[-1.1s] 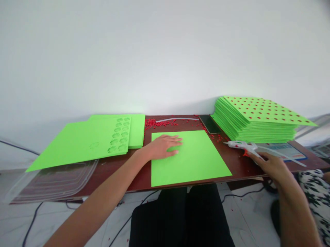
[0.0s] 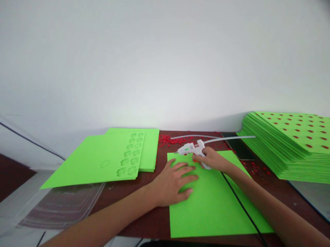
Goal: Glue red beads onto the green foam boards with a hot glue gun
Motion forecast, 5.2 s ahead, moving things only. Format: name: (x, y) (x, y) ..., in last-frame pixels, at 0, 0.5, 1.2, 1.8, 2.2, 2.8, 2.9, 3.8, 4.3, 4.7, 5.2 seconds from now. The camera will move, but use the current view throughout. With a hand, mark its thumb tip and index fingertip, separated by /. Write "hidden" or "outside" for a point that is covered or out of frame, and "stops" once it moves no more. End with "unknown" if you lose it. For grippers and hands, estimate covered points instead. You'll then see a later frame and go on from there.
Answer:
white hot glue gun: (195, 150) (192, 151) (191, 152) (192, 151) (200, 149) (200, 150) (200, 150) (204, 148) (208, 149) stops
right hand: (192, 157)/(201, 164) (190, 159)/(199, 165) (190, 159)/(198, 165) (191, 159)/(197, 164) (196, 158)/(207, 162) (200, 158)/(207, 164) (200, 158)/(207, 164) (201, 157)/(210, 161) (206, 157)/(212, 161) (207, 157)/(213, 162) (207, 158)/(214, 162)

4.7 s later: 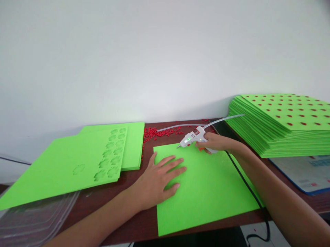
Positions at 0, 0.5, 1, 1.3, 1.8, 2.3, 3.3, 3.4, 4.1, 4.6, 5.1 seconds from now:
white hot glue gun: (196, 137) (197, 137) (201, 134) (202, 135) (200, 136) (200, 136) (196, 133) (203, 138) (249, 161) (264, 165) (264, 165)
left hand: (178, 185)/(187, 170) (177, 185)/(187, 170) (176, 184)/(186, 170) (173, 183)/(182, 171) (173, 185)/(181, 172) (173, 185)/(181, 172) (174, 184)/(179, 172) (174, 184)/(179, 172) (174, 184)/(179, 174) (174, 183)/(179, 174) (173, 180)/(179, 173)
right hand: (195, 146)/(202, 150) (196, 147)/(203, 150) (197, 144)/(202, 146) (199, 145)/(207, 148) (198, 145)/(204, 149) (199, 145)/(205, 149) (195, 136)/(198, 144) (203, 140)/(204, 147) (254, 161)/(257, 169) (245, 146)/(243, 147) (182, 133)/(177, 133)

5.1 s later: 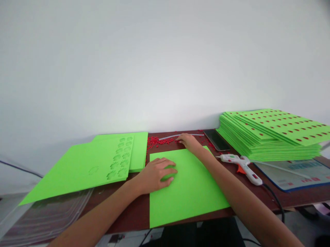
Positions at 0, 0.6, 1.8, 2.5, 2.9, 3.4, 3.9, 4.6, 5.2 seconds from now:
small red bead: hidden (174, 146) (176, 158) (177, 159) (177, 156) (178, 154) stops
right hand: (180, 141)/(176, 142) (175, 146)/(173, 145) (176, 155)/(172, 154) (180, 158)/(175, 159) (180, 156)/(176, 156) (179, 154)/(177, 152) (179, 150)/(178, 152) (179, 154)/(177, 154) (179, 154)/(177, 154)

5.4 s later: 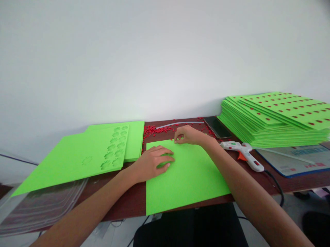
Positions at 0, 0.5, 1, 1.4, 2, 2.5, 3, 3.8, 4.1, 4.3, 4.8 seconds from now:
right hand: (177, 142)/(175, 142) (177, 141)/(175, 142) (173, 136)/(171, 135) (174, 139)/(173, 139) (174, 142)/(172, 142) (170, 143)/(168, 141) (169, 141)/(168, 141) (170, 143)/(168, 143) stops

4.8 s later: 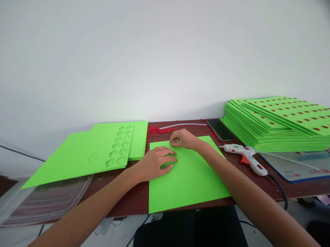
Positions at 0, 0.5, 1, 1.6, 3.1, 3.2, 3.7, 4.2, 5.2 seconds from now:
left hand: (172, 165)/(177, 163) (172, 166)/(177, 162) (172, 165)/(177, 163) (171, 166)/(177, 163) (171, 186)/(178, 161) stops

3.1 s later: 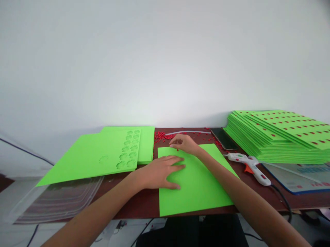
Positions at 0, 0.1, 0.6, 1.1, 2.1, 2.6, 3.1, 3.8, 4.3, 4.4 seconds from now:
small red bead: hidden hidden hidden hidden hidden hidden hidden (163, 139) (174, 151) (173, 150)
right hand: (171, 147)/(171, 146) (170, 149)/(170, 148) (171, 151)/(171, 150) (172, 148)/(171, 150) (172, 151)/(175, 153) (173, 148)/(172, 150) (173, 147)/(175, 150) (166, 140)/(164, 141) (174, 151)/(173, 151) (173, 150)/(172, 150)

